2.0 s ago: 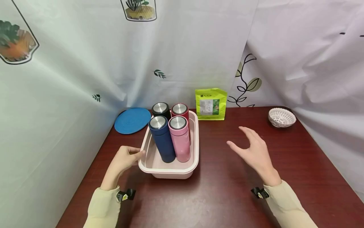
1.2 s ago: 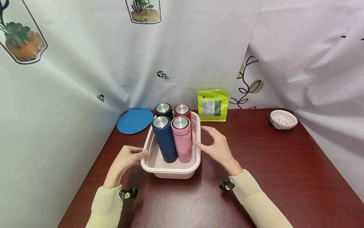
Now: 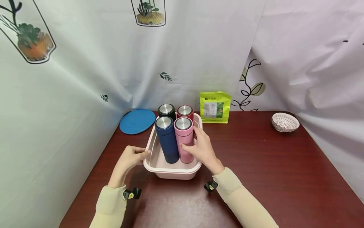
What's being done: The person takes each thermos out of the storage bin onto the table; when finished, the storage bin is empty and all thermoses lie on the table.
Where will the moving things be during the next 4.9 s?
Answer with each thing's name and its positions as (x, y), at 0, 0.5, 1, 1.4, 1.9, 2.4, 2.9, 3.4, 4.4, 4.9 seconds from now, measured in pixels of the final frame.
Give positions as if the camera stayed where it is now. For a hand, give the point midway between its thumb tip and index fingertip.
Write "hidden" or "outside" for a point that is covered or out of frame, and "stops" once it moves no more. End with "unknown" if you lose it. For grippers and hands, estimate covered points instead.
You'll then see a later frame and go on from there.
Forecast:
pink thermos: (185, 141) (186, 140) (188, 139) (188, 136) (189, 132) (193, 129) (200, 128) (208, 127) (219, 120) (221, 119)
right hand: (182, 136) (184, 134) (185, 135) (184, 132) (186, 129) (190, 127) (197, 125) (205, 124) (219, 116) (221, 114)

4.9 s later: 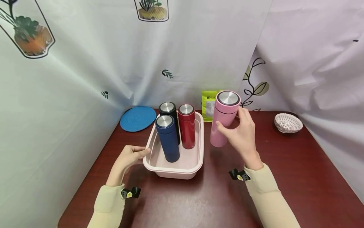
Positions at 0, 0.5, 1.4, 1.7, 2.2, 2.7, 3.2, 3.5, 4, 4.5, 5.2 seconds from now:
right hand: (224, 114) (224, 116) (224, 120) (225, 121) (227, 122) (231, 119) (229, 117) (226, 118) (215, 120) (205, 121) (192, 120)

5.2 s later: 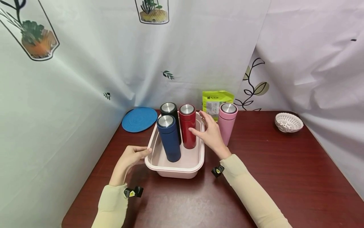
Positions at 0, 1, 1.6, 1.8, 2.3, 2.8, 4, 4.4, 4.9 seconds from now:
red thermos: (188, 127) (188, 126) (189, 126) (188, 127) (188, 125) (190, 123) (196, 118) (202, 116) (211, 114)
right hand: (192, 120) (185, 120) (185, 121) (185, 121) (186, 120) (187, 119) (194, 116) (200, 113) (211, 112)

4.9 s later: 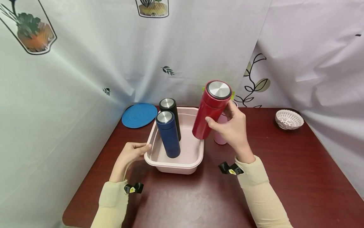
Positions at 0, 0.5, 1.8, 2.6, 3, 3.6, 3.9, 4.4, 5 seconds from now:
red thermos: (210, 111) (218, 113) (235, 125) (249, 127) (251, 126) stops
right hand: (210, 109) (217, 110) (234, 121) (249, 123) (252, 121) (253, 120) (254, 120) (255, 120) (261, 122)

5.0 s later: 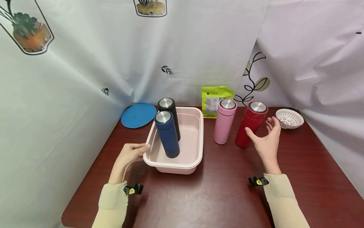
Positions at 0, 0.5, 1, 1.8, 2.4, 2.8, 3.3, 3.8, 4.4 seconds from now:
right hand: (260, 122) (259, 125) (249, 127) (230, 126) (215, 125) (209, 126) (199, 128) (190, 129) (178, 132)

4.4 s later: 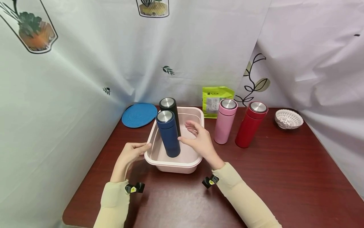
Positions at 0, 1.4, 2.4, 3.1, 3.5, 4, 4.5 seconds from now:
blue thermos: (169, 134) (169, 134) (169, 134) (172, 133) (176, 134) (181, 133) (185, 129)
right hand: (179, 131) (166, 130) (164, 130) (166, 129) (169, 129) (177, 129) (181, 125)

